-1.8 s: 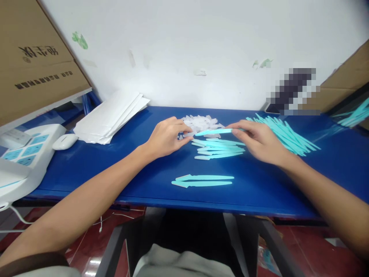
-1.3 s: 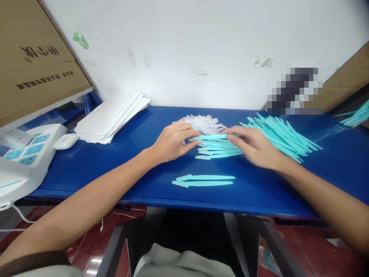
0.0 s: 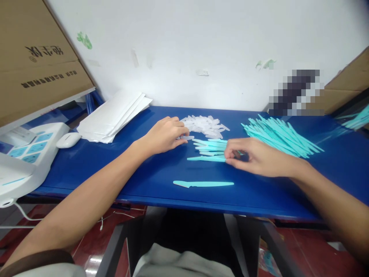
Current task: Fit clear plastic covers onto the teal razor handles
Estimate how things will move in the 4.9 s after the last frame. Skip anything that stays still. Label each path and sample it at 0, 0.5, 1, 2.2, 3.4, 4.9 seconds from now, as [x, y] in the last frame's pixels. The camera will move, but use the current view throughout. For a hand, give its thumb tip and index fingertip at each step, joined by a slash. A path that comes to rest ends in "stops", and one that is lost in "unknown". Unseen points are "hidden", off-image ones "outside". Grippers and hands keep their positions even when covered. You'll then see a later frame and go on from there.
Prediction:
teal razor handle: [214, 158] [219, 136] [219, 134] hidden hidden hidden
teal razor handle: [204, 184] [204, 184] [204, 184] [203, 183] [223, 123] hidden
bunch of teal razors: [214, 148] [214, 148] [214, 148] [214, 148] [214, 148] [222, 148]
clear plastic razor cover: [189, 138] [191, 129] [196, 129] hidden hidden hidden
clear plastic razor cover: hidden hidden hidden [176, 145] [184, 120] hidden
left hand: [187, 140]/[185, 137] [192, 127]/[189, 126] [198, 129]/[193, 129] [177, 146]/[176, 147] [191, 116]/[185, 121] [210, 160]/[211, 139]
right hand: [229, 160]/[231, 163] [232, 141]/[227, 139] [233, 139]/[227, 138] [220, 186]/[223, 183] [239, 133]/[235, 132] [232, 158]/[226, 141]

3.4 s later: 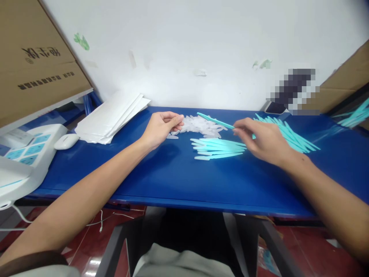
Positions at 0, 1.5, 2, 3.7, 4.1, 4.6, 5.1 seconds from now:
bunch of teal razors: [219, 148] [219, 148] [209, 152] [218, 133] [214, 139] [215, 134] [220, 129]
left hand: [188, 116]/[182, 121] [208, 159]/[208, 138] [208, 163]/[209, 146] [266, 66]/[257, 113] [251, 95]/[257, 109] [251, 82]/[254, 110] [262, 106]/[265, 110]
right hand: [236, 132]/[232, 132] [229, 157]/[224, 141] [221, 161]/[219, 155] [193, 134]/[205, 145] [191, 134]/[201, 131] [188, 140]/[199, 139] [193, 134]/[202, 143]

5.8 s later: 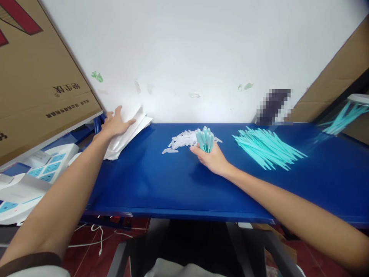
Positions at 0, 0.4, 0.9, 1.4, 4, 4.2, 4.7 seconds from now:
bunch of teal razors: [205, 142] [194, 147] [181, 153] [184, 137] hidden hidden hidden
white padded envelope: [123, 129] [69, 91] [117, 167] [157, 163] [322, 137] [320, 141] [320, 141]
left hand: [139, 121]/[120, 107] [95, 109]/[94, 96] [114, 174]/[116, 155] [152, 164]/[153, 149] [169, 129]/[163, 136] [170, 129]/[161, 137] [167, 127]/[157, 134]
right hand: [190, 147]/[201, 154] [186, 152]/[198, 158] [191, 145]/[187, 149] [180, 138]/[192, 131] [327, 123]/[345, 122] [312, 101]/[318, 106] [249, 154]/[267, 157]

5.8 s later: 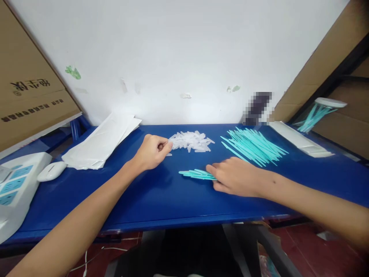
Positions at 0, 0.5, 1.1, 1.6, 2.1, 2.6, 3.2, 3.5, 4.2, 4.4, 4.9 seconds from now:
bunch of teal razors: [205, 175] [195, 175] [197, 175] [199, 179] [201, 179] stops
teal razor handle: hidden [237, 154] [237, 154] [237, 154] [237, 154] [237, 154] [237, 154] [237, 154] [241, 155] [238, 157] [207, 160]
left hand: [172, 143]/[157, 151] [172, 155]/[162, 163] [190, 194]/[197, 163] [186, 176]/[193, 162] [187, 175]/[192, 162] [182, 163]/[187, 157] [182, 165]/[187, 162] [190, 179]/[195, 163] [198, 186]/[198, 161] [194, 184]/[198, 163] [193, 192]/[199, 179]
right hand: [214, 179]/[215, 176] [197, 172]/[206, 170] [194, 182]/[197, 168] [196, 176]/[198, 167] [197, 173]/[201, 166] [199, 169]/[203, 165] [201, 156]/[200, 157] [216, 143]/[218, 143] [232, 150]/[236, 150] [231, 153]/[234, 155] [203, 160]/[205, 161]

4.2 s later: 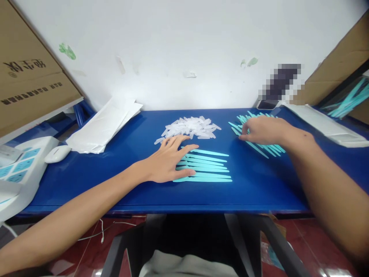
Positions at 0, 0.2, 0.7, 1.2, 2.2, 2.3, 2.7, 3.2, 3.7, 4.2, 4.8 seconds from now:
teal razor handle: [250, 143] [246, 145] [210, 147] [203, 149] stops
teal razor handle: hidden hidden hidden hidden [248, 136] [248, 136] [249, 135] [253, 138] [236, 147] [202, 147] [199, 149]
left hand: [197, 175]/[200, 148] [193, 172]/[199, 150] [191, 180]/[200, 167] [191, 175]/[199, 157] [189, 167]/[196, 151] [188, 166]/[196, 150] [188, 166]/[196, 145] [187, 160]/[194, 142] [172, 133]/[175, 130] [168, 134]/[170, 136] [175, 145]/[182, 143]
right hand: [240, 137]/[244, 137] [239, 141]/[241, 143] [206, 147]/[208, 148] [210, 143]/[210, 146] [244, 134]/[257, 134] [246, 136]/[259, 136] [247, 133]/[255, 136] [241, 130]/[245, 131] [226, 146]/[232, 147] [195, 149]/[200, 149] [201, 151]/[200, 150]

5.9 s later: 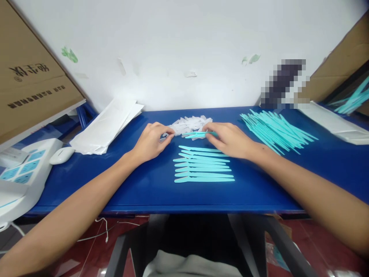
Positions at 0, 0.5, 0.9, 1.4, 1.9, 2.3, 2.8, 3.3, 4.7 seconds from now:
teal razor handle: [205, 136] [204, 137] [204, 133] [201, 134] [202, 136] [208, 128] [211, 126] [210, 129] [206, 131]
teal razor handle: [208, 133] [207, 134] [208, 130] [207, 129] [204, 129] [209, 123] [211, 121] [210, 124] [210, 128]
clear plastic razor cover: [175, 135] [178, 134] [180, 133] [183, 132] [186, 135] [194, 120] [203, 109] [200, 113] [194, 118]
clear plastic razor cover: hidden hidden hidden hidden hidden [171, 136] [170, 142] stops
left hand: [173, 136]/[174, 136] [177, 136]/[175, 134] [179, 137]/[177, 135] [182, 135]/[180, 130] [183, 134]/[182, 132] [172, 136]/[170, 138] [169, 144]/[167, 145] [171, 145]/[169, 147] [170, 145]/[172, 145]
right hand: [207, 135]/[203, 134] [207, 135]/[201, 134] [206, 133]/[203, 130] [202, 134]/[200, 133] [200, 135]/[201, 135] [204, 131]/[203, 135] [208, 139]/[201, 134] [201, 140]/[198, 136] [199, 147]/[196, 138]

